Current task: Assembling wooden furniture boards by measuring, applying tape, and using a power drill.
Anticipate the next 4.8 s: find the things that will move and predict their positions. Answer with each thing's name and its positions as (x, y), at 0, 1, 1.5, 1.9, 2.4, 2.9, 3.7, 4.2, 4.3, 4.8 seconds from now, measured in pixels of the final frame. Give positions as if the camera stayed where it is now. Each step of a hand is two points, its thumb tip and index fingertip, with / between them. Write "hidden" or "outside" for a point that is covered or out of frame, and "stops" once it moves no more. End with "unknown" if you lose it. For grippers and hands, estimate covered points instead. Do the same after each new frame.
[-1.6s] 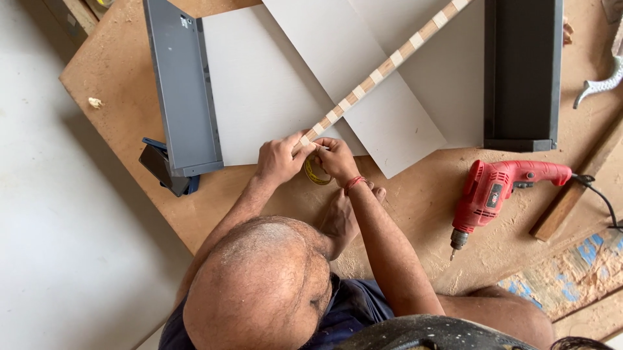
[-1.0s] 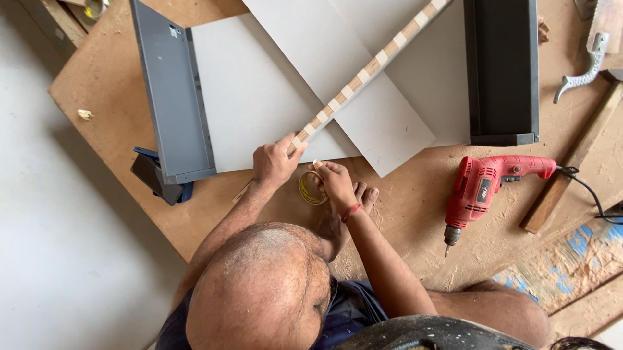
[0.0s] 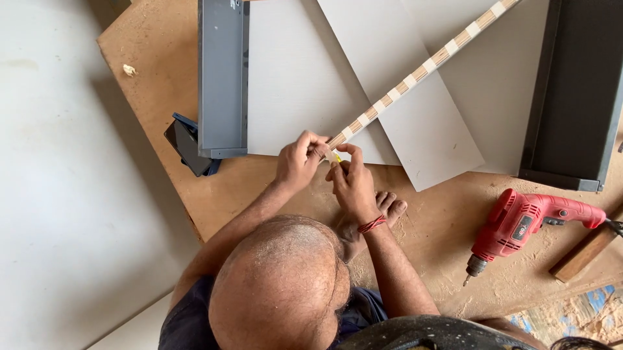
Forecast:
narrow white plywood strip with taped edge: (414, 78) (406, 73) (411, 76) (409, 73) (400, 85) (405, 79) (402, 83) (407, 80) stops
masking tape roll with yellow core: (337, 164) (340, 159) (340, 173) (332, 183) (366, 185) (353, 155) (351, 149) (352, 154) (351, 153) (347, 167)
left hand: (321, 142)/(317, 144) (326, 156)/(325, 138) (329, 155)/(325, 138) (334, 148)/(326, 136) (327, 155)/(320, 139) (339, 146)/(336, 127) (335, 124)/(334, 131) (329, 133)/(331, 127) (334, 143)/(337, 127) (334, 145)/(333, 128)
right hand: (335, 164)/(342, 148) (335, 158)/(342, 146) (334, 151)/(331, 157) (337, 154)/(330, 161) (374, 177)/(366, 172) (349, 162)/(358, 133) (346, 147)/(352, 133) (349, 148)/(357, 135) (348, 147)/(356, 134) (344, 144)/(342, 149)

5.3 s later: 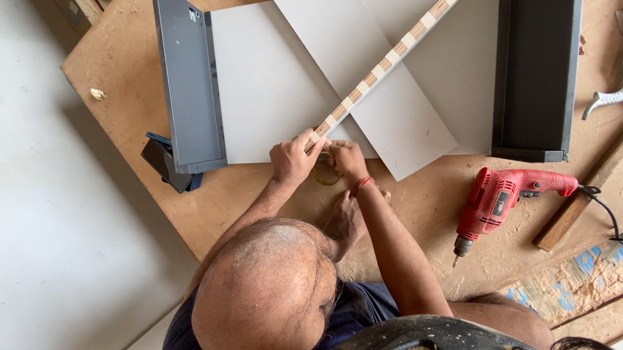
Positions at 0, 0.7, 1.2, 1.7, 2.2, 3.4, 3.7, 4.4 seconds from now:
narrow white plywood strip with taped edge: (378, 73) (366, 83) (369, 85) (376, 83) (372, 84) (372, 88) (375, 88) (378, 87)
masking tape roll with yellow core: (326, 169) (320, 164) (320, 166) (320, 168) (320, 182) (319, 198) (317, 180) (304, 180)
left hand: (321, 139)/(311, 130) (303, 162)/(296, 147) (298, 145)/(296, 148) (301, 149)/(300, 141) (302, 164)/(297, 146) (306, 161)/(297, 146) (296, 171)/(289, 151) (284, 154)/(285, 157)
right hand: (327, 144)/(323, 153) (321, 172)/(324, 146) (316, 169)/(317, 152) (315, 169)/(318, 154) (313, 163)/(315, 160) (329, 186)/(324, 178) (317, 184)/(318, 162) (299, 180)/(305, 174)

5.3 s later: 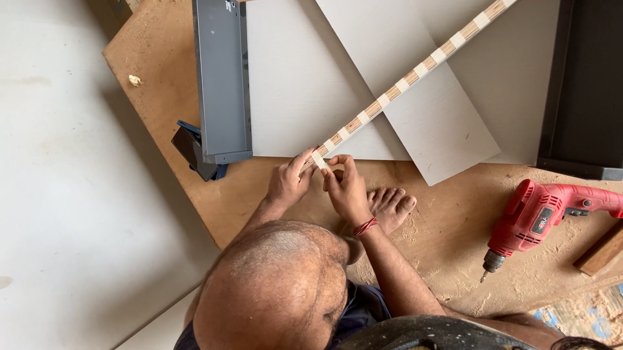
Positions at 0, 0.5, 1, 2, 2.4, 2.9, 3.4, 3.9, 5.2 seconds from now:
narrow white plywood strip with taped edge: (409, 80) (409, 83) (411, 81) (398, 92) (393, 94) (398, 94) (398, 95) (394, 98) (410, 71)
masking tape roll with yellow core: (329, 175) (330, 182) (327, 187) (314, 179) (314, 183) (316, 183) (316, 183) (319, 180) (444, 224)
left hand: (313, 167)/(312, 146) (314, 167)/(312, 152) (324, 161)/(317, 150) (301, 172)/(298, 172) (294, 159)/(292, 161) (305, 164)/(306, 167) (304, 182)/(305, 161) (304, 177)/(303, 160) (338, 177)/(344, 175)
right hand: (326, 170)/(332, 165) (325, 163)/(324, 169) (328, 160)/(323, 166) (312, 188)/(316, 171) (310, 186)/(315, 176) (313, 186)/(319, 174) (312, 185)/(317, 175) (315, 173)/(316, 177) (432, 236)/(448, 213)

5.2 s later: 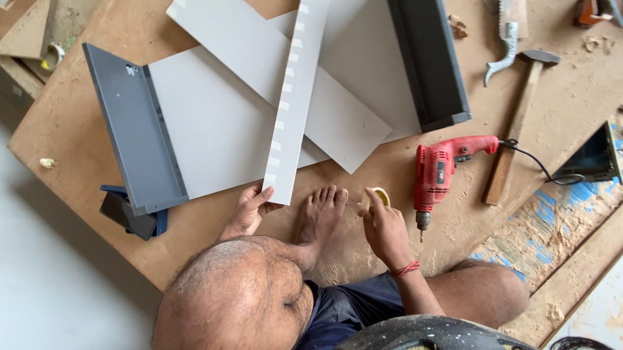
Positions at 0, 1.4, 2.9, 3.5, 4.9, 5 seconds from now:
narrow white plywood strip with taped edge: (296, 87) (386, 34) hidden hidden hidden hidden
masking tape roll with yellow core: (376, 200) (357, 199) (357, 199) (357, 199) (361, 190) (367, 188)
wider white laminated board: (277, 73) (277, 73) (277, 73) (277, 73) (259, 87) (266, 90)
left hand: (271, 190)/(277, 188) (330, 172)/(335, 160) (312, 171)/(313, 169) (312, 175)/(315, 169) (313, 158)/(313, 168) (311, 163)/(312, 171)
right hand: (364, 211)/(368, 187) (404, 173)/(395, 156) outside (346, 169)/(351, 155) (370, 187)/(373, 178) (371, 187)/(373, 176)

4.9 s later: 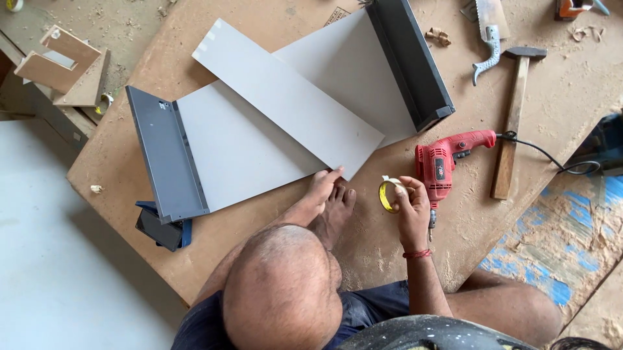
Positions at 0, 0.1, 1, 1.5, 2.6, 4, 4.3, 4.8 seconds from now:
masking tape roll with yellow core: (390, 195) (396, 192) (379, 190) (368, 197) (371, 209) (374, 200) hidden hidden
wider white laminated board: (289, 99) (292, 99) (290, 107) (288, 111) (288, 111) (287, 111) stops
left hand: (341, 168)/(341, 178) (339, 171)/(340, 180) (320, 178)/(321, 190) (337, 184)/(334, 188) (351, 187)/(354, 189) (369, 184)/(358, 172) (366, 184)/(367, 166) (363, 186)/(359, 178)
right hand: (399, 188)/(401, 180) (400, 188)/(401, 178) (389, 192)/(389, 174) (373, 204)/(374, 183) (384, 206)/(383, 189) (372, 191)/(376, 194) (371, 192)/(377, 195) (377, 193)/(376, 195)

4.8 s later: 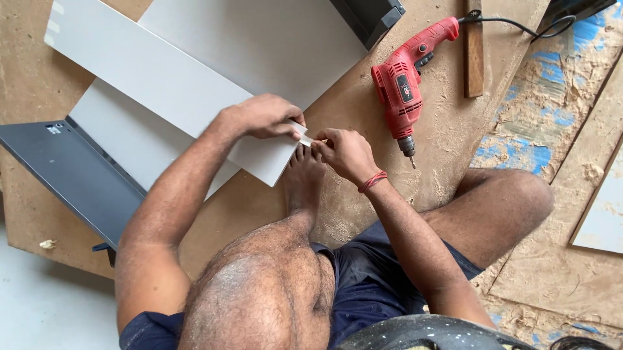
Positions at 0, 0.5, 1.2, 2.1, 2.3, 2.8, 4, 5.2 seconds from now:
masking tape roll with yellow core: hidden hidden hidden (339, 147) (324, 161) (321, 130) (336, 162) (357, 165)
wider white laminated board: (175, 87) (180, 96) (183, 101) (218, 93) (203, 90) (193, 105) (204, 81) (210, 79)
left hand: (299, 139)/(295, 129) (303, 158)/(304, 138) (304, 165)/(308, 150) (278, 151)/(264, 134) (250, 154)/(240, 164) (255, 166)/(261, 161) (285, 167)/(256, 147) (317, 126)/(304, 106)
right hand: (316, 143)/(317, 143) (312, 135)/(310, 129) (293, 139)/(294, 150) (330, 147)/(336, 133) (318, 149)/(325, 137) (301, 134)/(319, 123) (336, 163)/(329, 148) (339, 146)/(341, 148)

